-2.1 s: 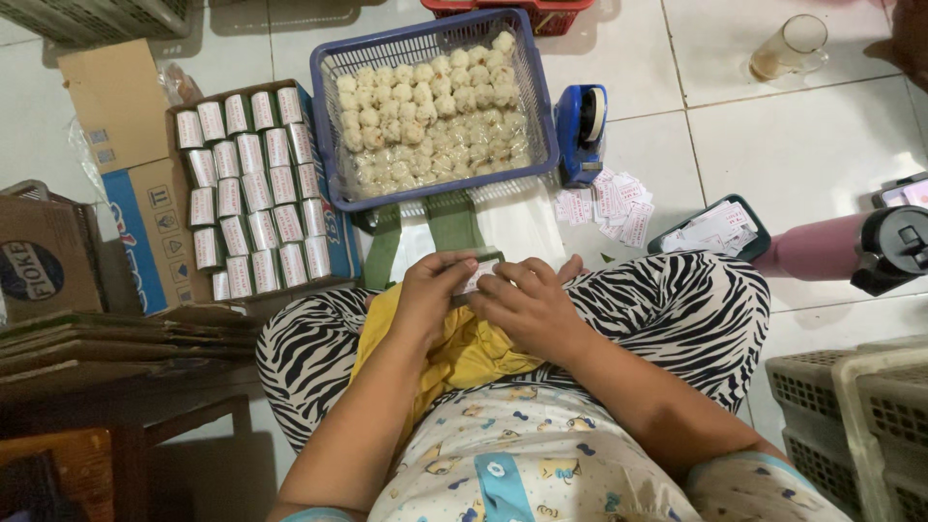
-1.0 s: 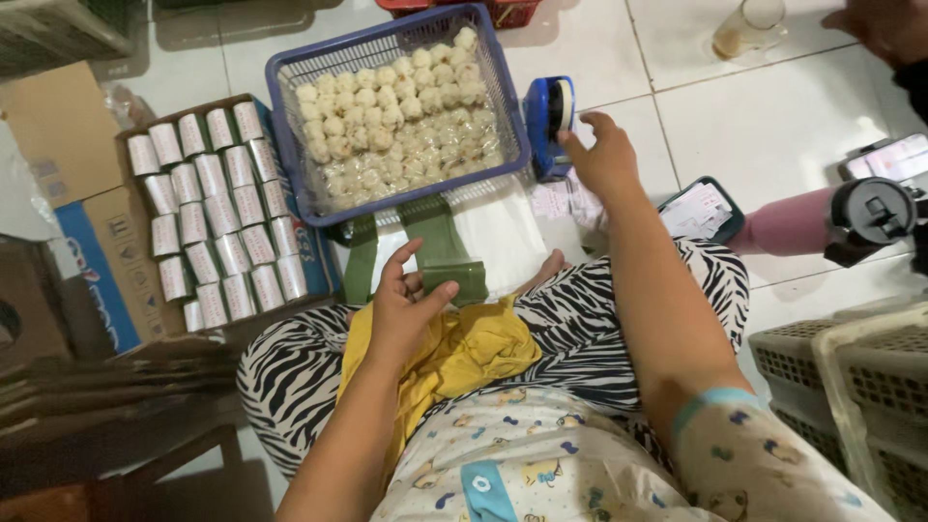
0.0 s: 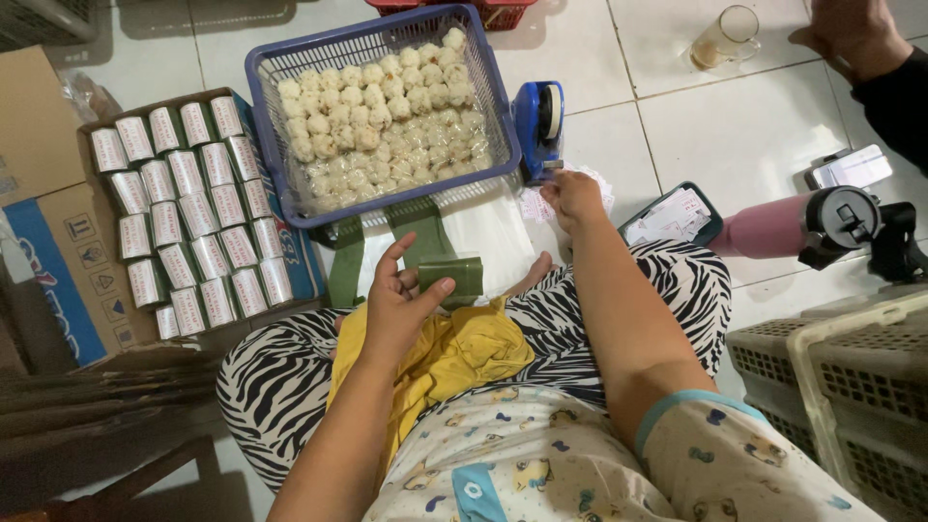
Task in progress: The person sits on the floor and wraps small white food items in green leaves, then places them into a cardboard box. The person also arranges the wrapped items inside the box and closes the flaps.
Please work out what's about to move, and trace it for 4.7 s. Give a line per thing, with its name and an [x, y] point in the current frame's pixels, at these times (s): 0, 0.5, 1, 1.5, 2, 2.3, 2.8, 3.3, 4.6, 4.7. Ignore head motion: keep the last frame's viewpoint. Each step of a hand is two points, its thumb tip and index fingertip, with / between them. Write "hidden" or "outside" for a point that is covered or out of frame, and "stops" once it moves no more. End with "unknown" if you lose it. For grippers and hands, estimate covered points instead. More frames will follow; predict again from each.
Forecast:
green leaf-wrapped packet with white label: [451, 277] [433, 270] [440, 275] [431, 282] [439, 307] [454, 293] [460, 304] [234, 266] [153, 301] [156, 301]
left hand: [446, 285]/[415, 237] [429, 280]/[415, 253] [431, 308]/[430, 291] [419, 318]/[417, 295] [437, 319]/[421, 288] [454, 322]/[437, 298] [456, 334]/[450, 269] [256, 280]/[209, 249] [169, 305]/[135, 280] [161, 298]/[136, 274]
right hand: [553, 163]/[549, 163] [496, 211]/[498, 210] [470, 279]/[465, 239] [452, 290]/[466, 241] [463, 297]/[448, 264] [474, 303]/[456, 271] [480, 330]/[464, 258] [495, 281]/[485, 227] [480, 254]/[476, 206] [479, 255]/[475, 208]

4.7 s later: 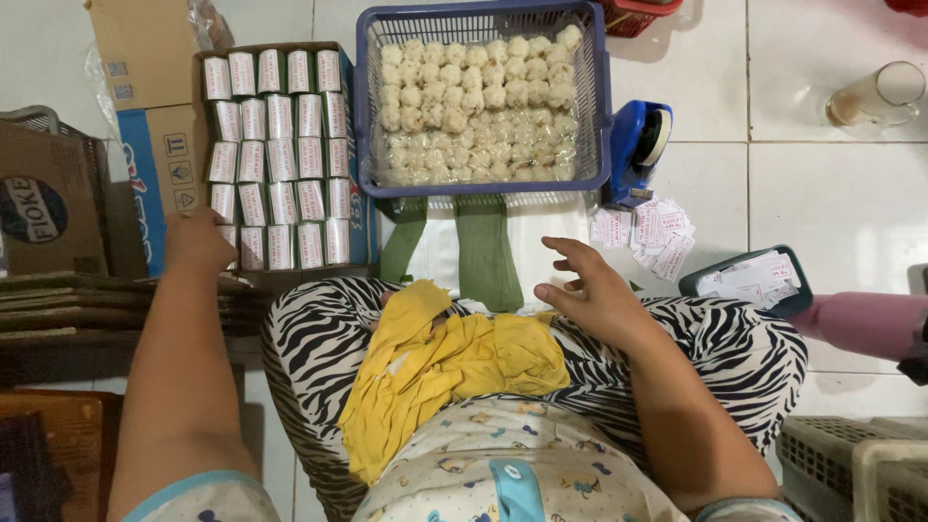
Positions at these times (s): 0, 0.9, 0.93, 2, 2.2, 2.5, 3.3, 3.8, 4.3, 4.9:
green leaf-wrapped packet with white label: [228, 246] hidden hidden hidden hidden hidden [176, 176] stops
cardboard box filled with wrapped packets: [280, 160] [280, 160] [280, 160] [280, 160] [280, 160] [280, 160] [280, 160] [269, 143] [284, 133] [305, 101]
brown and blue foldable cardboard carton: [157, 130] [157, 130] [157, 130] [157, 130] [157, 130] [157, 130] [151, 97] [114, 83] stops
blue plastic basket of white food balls: [483, 97] [483, 97] [483, 97] [483, 97] [483, 97] [483, 97] [483, 97] [478, 78] [496, 78] [524, 66]
left hand: [233, 246]/[217, 218] [217, 116]/[211, 103] [220, 115]/[215, 105] [192, 95]/[195, 92] [189, 89]/[193, 90] [197, 100]/[196, 94] [161, 143]/[112, 159] [152, 151]/[174, 178] [165, 139]/[178, 155] [131, 112]/[147, 120]
right hand: [538, 292]/[545, 242] [502, 265]/[509, 229] [500, 262]/[508, 227] [318, 175]/[289, 159] [319, 171]/[291, 157] [324, 173]/[294, 160] [311, 150]/[286, 135] [336, 149]/[332, 119] [359, 150]/[364, 140] [316, 186]/[313, 129]

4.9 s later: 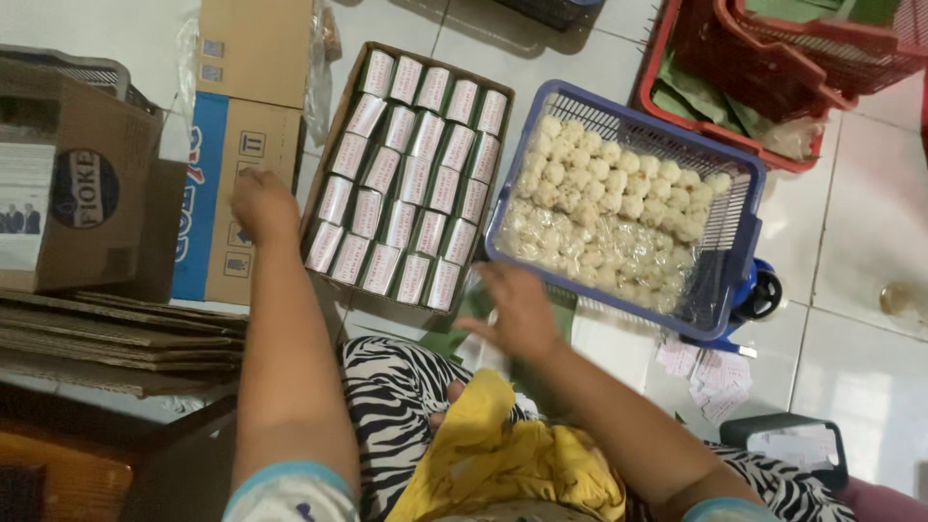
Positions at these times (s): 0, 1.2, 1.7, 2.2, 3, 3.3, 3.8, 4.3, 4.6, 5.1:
brown and blue foldable cardboard carton: [246, 128] [226, 63] [118, 225] [384, 236] [399, 96] [397, 116] [382, 131] [360, 144] [327, 129] [358, 144]
left hand: [261, 166]/[267, 170] [112, 24]/[94, 1] unknown
right hand: [461, 324]/[478, 267] [457, 317]/[463, 270] [468, 315]/[581, 168] [573, 314]/[615, 248] [523, 101]/[564, 16] [515, 130]/[547, 43] [431, 212]/[473, 165] [279, 231]/[317, 247] [245, 252]/[276, 266] [192, 251]/[227, 282]

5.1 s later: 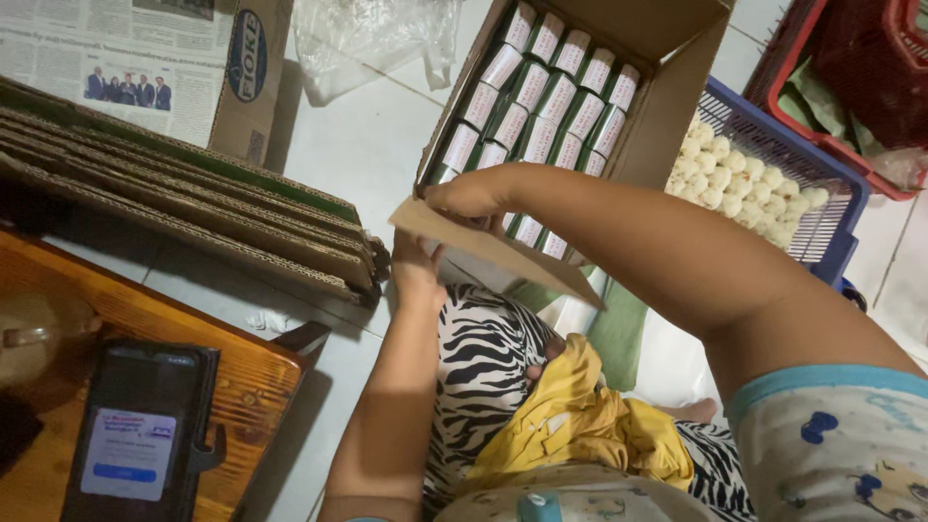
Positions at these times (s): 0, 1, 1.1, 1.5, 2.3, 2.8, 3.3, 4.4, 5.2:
brown and blue foldable cardboard carton: [551, 133] [540, 150] [540, 152] [521, 150] [531, 162] [521, 154] [520, 152] [523, 157] [512, 139]
left hand: [406, 223]/[413, 211] [387, 196]/[441, 190] [383, 200]/[432, 191] [391, 206]/[423, 197] [523, 301]/[536, 290] [525, 285]/[534, 276] [525, 276]/[535, 269] [519, 273]/[524, 262] [426, 202]/[420, 195]
right hand: [423, 203]/[427, 232] [411, 221]/[422, 238] [403, 218]/[416, 236] [399, 212]/[410, 219] [536, 287]/[536, 286] [549, 292]/[540, 283] [551, 293]/[549, 285] [513, 245]/[534, 256] [454, 217]/[476, 232]

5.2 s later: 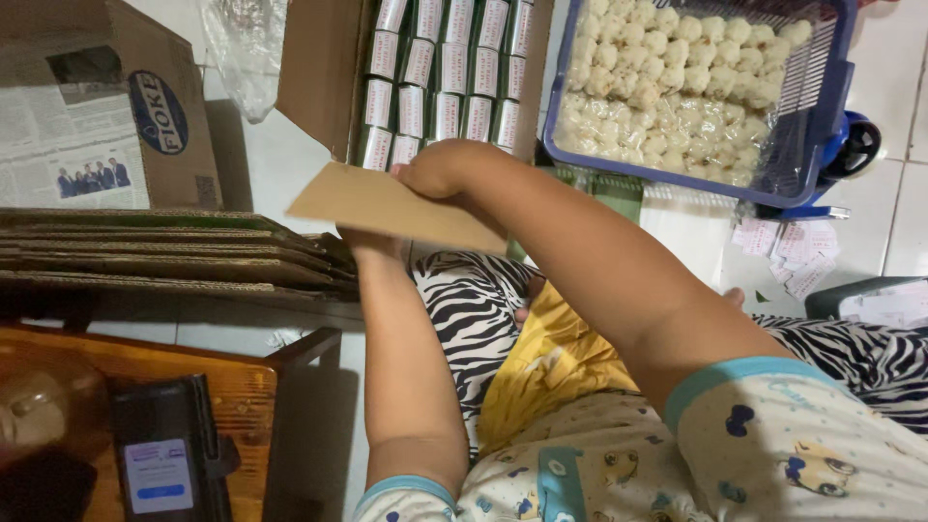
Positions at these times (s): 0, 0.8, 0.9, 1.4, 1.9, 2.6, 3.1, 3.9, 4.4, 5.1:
brown and blue foldable cardboard carton: [423, 81] [420, 78] [421, 78] [413, 77] [418, 68] [434, 87] [433, 93] [436, 71] [436, 69] [446, 72]
left hand: [369, 170]/[366, 166] [313, 158]/[343, 157] [321, 156]/[341, 159] [319, 169]/[334, 153] [326, 164]/[340, 145] [455, 194]/[489, 186] [477, 207]/[480, 207] [460, 205]/[471, 197] [469, 193]/[493, 179] [470, 184]/[507, 168]
right hand: [389, 172]/[425, 183] [383, 169]/[411, 175] [380, 172]/[406, 177] [331, 169]/[354, 168] [342, 171]/[365, 171] [432, 184]/[476, 191] [444, 186]/[486, 199] [449, 174]/[465, 188] stops

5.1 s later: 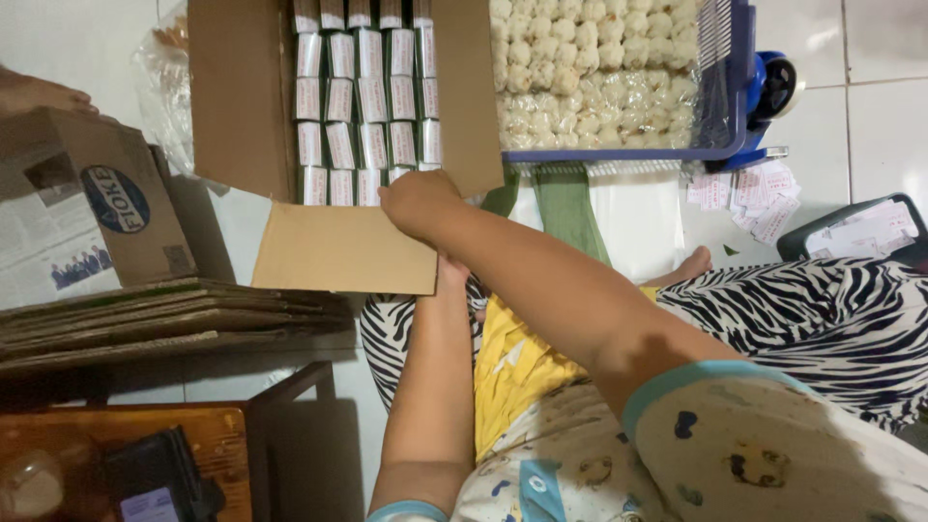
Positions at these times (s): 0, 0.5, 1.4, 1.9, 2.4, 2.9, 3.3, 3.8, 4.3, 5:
brown and blue foldable cardboard carton: [354, 104] [354, 96] [330, 97] [340, 76] [346, 68] [353, 52] [351, 65] [352, 43] [317, 34] [324, 14]
left hand: [402, 199]/[434, 178] [292, 216]/[325, 193] [287, 257]/[298, 244] [361, 132]/[363, 122] [436, 194]/[425, 187] [432, 150]/[439, 163] [438, 143]/[442, 155] [250, 46]/outside [196, 9]/outside [218, 8]/outside
right hand: [380, 194]/[405, 208] [367, 199]/[398, 214] [292, 197]/[317, 207] [368, 279]/[365, 266] [471, 193]/[469, 175] [466, 177]/[464, 148] [465, 165]/[466, 139] [465, 111]/[453, 116] [444, 79]/[427, 78] [447, 83]/[435, 88]

